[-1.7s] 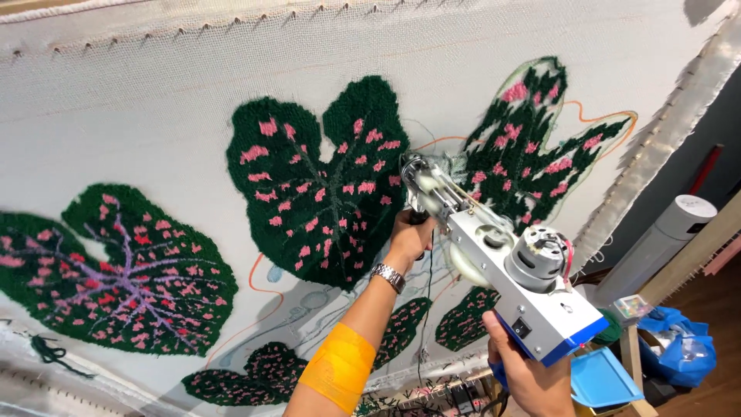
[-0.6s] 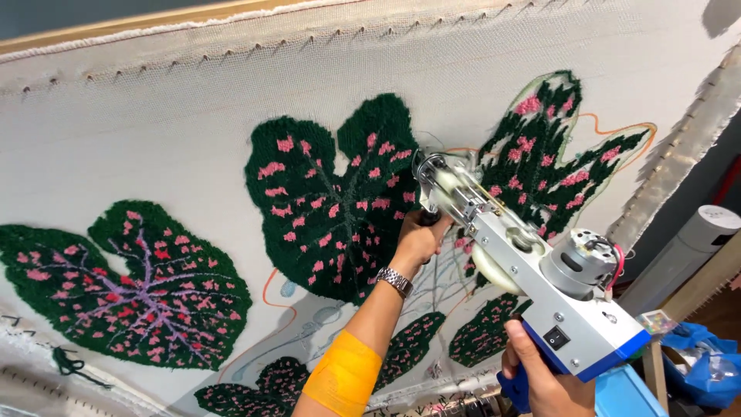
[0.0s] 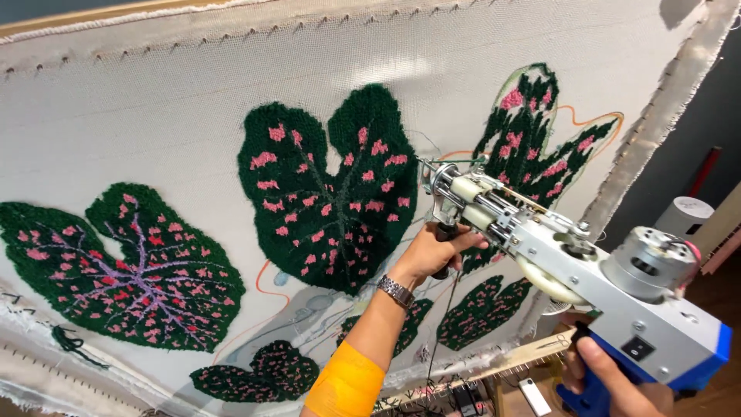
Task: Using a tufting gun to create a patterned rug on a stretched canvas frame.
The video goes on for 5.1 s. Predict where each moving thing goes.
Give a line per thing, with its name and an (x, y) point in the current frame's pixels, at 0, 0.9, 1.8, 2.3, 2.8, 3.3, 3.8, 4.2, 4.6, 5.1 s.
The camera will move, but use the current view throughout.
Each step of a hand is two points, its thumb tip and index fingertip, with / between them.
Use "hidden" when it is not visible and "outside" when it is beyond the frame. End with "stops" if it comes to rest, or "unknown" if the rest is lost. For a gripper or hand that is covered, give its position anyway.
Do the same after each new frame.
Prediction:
white and blue tufting gun: (585, 276) (559, 275) (507, 258) (510, 259) (510, 253) (557, 249) (595, 270) (604, 270) (584, 272) (571, 273)
left hand: (475, 235)/(477, 236) (469, 245)/(467, 249) (437, 225)/(435, 237) (441, 212)/(437, 225) (443, 205)/(432, 226) (463, 220)/(465, 224) (488, 244)/(490, 245) (418, 184)/(431, 184) (438, 235)/(449, 238) (474, 258)/(469, 257)
right hand: (582, 345)/(580, 317) (569, 338)/(557, 322) (489, 312)/(490, 312) (492, 314)/(494, 300) (495, 309)/(501, 301) (560, 311)/(562, 297) (614, 341)/(605, 315) (622, 345)/(609, 319) (605, 347)/(595, 318) (593, 337)/(594, 309)

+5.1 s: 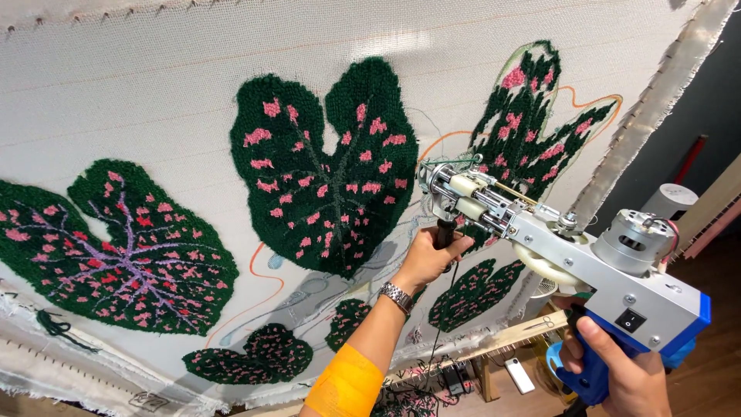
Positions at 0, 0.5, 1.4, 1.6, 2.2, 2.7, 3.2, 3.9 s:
white and blue tufting gun: (565, 257) (565, 257) (512, 242) (511, 239) (527, 236) (505, 233) (507, 226) (572, 222)
left hand: (468, 242)/(463, 242) (468, 252)/(461, 245) (441, 204)/(440, 216) (440, 201)/(437, 211) (446, 198)/(448, 201) (438, 189)/(437, 205) (439, 182)/(440, 197) (461, 212)/(471, 201)
right hand: (585, 320)/(587, 292) (584, 320)/(588, 291) (496, 295)/(500, 301) (495, 292)/(500, 299) (517, 295)/(522, 278) (512, 295)/(525, 266) (514, 294)/(524, 267) (583, 294)/(579, 265)

